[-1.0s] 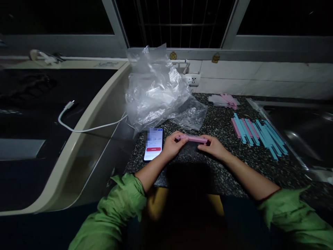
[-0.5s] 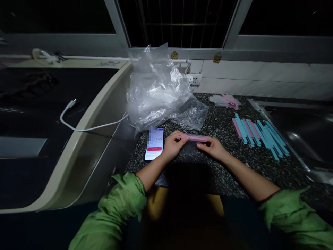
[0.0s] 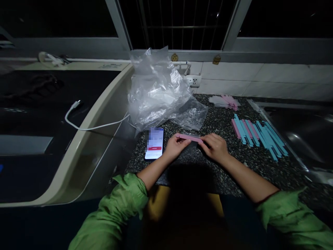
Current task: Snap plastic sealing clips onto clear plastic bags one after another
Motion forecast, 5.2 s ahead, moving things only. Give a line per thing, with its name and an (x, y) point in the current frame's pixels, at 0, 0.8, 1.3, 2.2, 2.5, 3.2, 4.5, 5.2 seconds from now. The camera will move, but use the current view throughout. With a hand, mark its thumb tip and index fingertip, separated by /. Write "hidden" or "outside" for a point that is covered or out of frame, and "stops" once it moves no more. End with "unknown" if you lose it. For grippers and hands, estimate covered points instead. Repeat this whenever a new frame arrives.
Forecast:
pink sealing clip on folded clear bag: (190, 138) (217, 113) (224, 103) stops
clear plastic bag: (189, 114) (189, 114) (189, 114) (189, 114) (189, 114) (187, 113) (211, 120) (208, 153)
left hand: (189, 139)/(186, 142) (212, 123)/(213, 123) (221, 115)/(215, 104) (221, 109)/(219, 100) (223, 110)/(223, 102) (194, 122)/(190, 112) (182, 124)/(181, 120) (188, 147)/(189, 148)
right hand: (199, 142)/(199, 140) (224, 119)/(224, 119) (227, 107)/(230, 109) (224, 101)/(229, 102) (226, 102)/(230, 103) (191, 107)/(191, 108) (240, 131)/(241, 131) (244, 143)/(242, 144)

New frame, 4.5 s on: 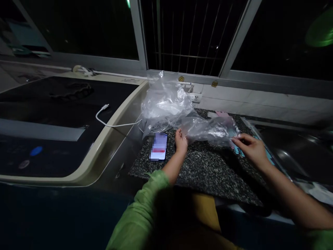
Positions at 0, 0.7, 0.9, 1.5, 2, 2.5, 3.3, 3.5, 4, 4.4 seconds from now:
clear plastic bag: (209, 131) (206, 159) (206, 163) (201, 151) (208, 139) (216, 168) (206, 168) (202, 168) (197, 165) (198, 165)
left hand: (185, 131)/(183, 128) (189, 150)/(190, 152) (189, 159)/(191, 160) (184, 137)/(185, 137) (197, 115)/(195, 117) (193, 186)/(198, 181) (197, 151)/(200, 148) (201, 150)/(206, 141) (173, 145)/(174, 145) (173, 142)/(174, 142)
right hand: (231, 139)/(233, 140) (236, 150)/(235, 152) (220, 143)/(220, 147) (218, 124)/(213, 128) (232, 126)/(228, 126) (254, 187)/(246, 184) (221, 142)/(219, 143) (208, 141)/(210, 143) (210, 144)/(212, 145) (215, 142)/(215, 143)

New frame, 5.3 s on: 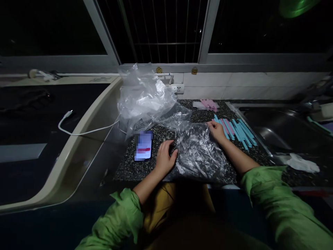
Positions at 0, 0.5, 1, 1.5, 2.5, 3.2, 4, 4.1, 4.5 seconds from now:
clear plastic bag: (199, 151) (200, 153) (197, 153) (200, 152) (194, 157) (196, 151) (190, 153) (189, 153) (186, 148)
left hand: (178, 151)/(175, 142) (185, 185)/(192, 170) (191, 141)/(191, 134) (190, 181)/(197, 163) (178, 130)/(176, 129) (180, 158)/(182, 151) (179, 171)/(179, 173) (177, 158)/(176, 160) (173, 134)/(170, 136)
right hand: (207, 123)/(204, 125) (213, 126)/(211, 125) (218, 181)/(212, 172) (222, 179)/(218, 178) (201, 129)/(204, 130) (215, 142)/(213, 140) (214, 171)/(210, 165) (211, 163)/(209, 161) (205, 148)/(208, 152)

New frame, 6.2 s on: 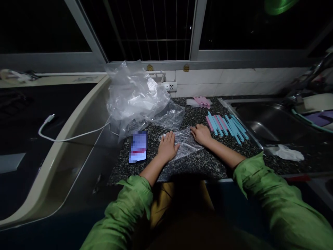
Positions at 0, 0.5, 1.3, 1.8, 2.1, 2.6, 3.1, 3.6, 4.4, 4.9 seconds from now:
clear plastic bag: (182, 143) (181, 143) (181, 143) (184, 150) (186, 154) (175, 164) (174, 166) (174, 169) (171, 154) (171, 154)
left hand: (178, 143)/(174, 134) (180, 147)/(176, 137) (181, 163)/(179, 149) (195, 173)/(193, 157) (192, 181)/(194, 174) (162, 186)/(171, 183) (160, 182)/(164, 182) (157, 178)/(162, 171) (157, 165)/(157, 171) (166, 167)/(168, 164)
right hand: (190, 132)/(189, 129) (188, 143)/(186, 137) (205, 146)/(207, 144) (209, 164)/(212, 170) (203, 181)/(206, 186) (204, 164)/(199, 158) (194, 169)/(184, 158) (192, 164)/(190, 166) (187, 155)/(194, 161) (183, 156)/(186, 158)

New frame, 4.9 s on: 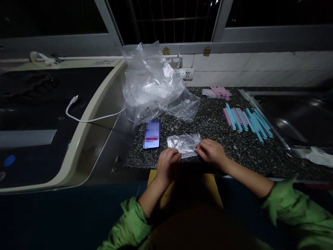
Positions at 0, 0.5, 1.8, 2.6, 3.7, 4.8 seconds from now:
clear plastic bag: (184, 145) (186, 146) (183, 147) (182, 153) (195, 138) (194, 137)
left hand: (179, 157)/(180, 155) (176, 157)/(176, 148) (180, 171)/(182, 155) (175, 175)/(181, 170) (185, 126)/(181, 128) (191, 122)/(185, 121)
right hand: (197, 149)/(199, 151) (203, 146)/(205, 147) (195, 139)/(197, 138) (198, 171)/(197, 170) (207, 125)/(207, 128) (203, 124)/(203, 127)

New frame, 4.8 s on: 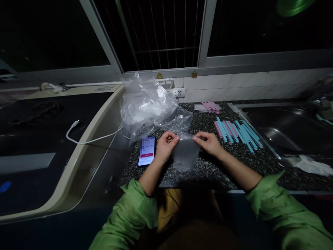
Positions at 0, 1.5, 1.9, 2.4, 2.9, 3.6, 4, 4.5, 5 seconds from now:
clear plastic bag: (186, 151) (181, 166) (180, 160) (182, 158) (184, 157) (184, 166) (186, 157) (182, 149) (179, 152)
left hand: (181, 137)/(176, 137) (172, 185)/(181, 178) (174, 162)/(174, 166) (174, 155)/(174, 158) (182, 162)/(182, 154) (184, 157)/(183, 151) (183, 148)/(183, 149) (179, 139)/(178, 138) (178, 139)/(175, 142)
right hand: (192, 139)/(194, 141) (196, 179)/(189, 172) (191, 164)/(188, 156) (192, 156)/(190, 146) (193, 161)/(189, 150) (194, 164)/(194, 165) (192, 144)/(191, 144) (183, 141)/(186, 143) (184, 141)/(185, 144)

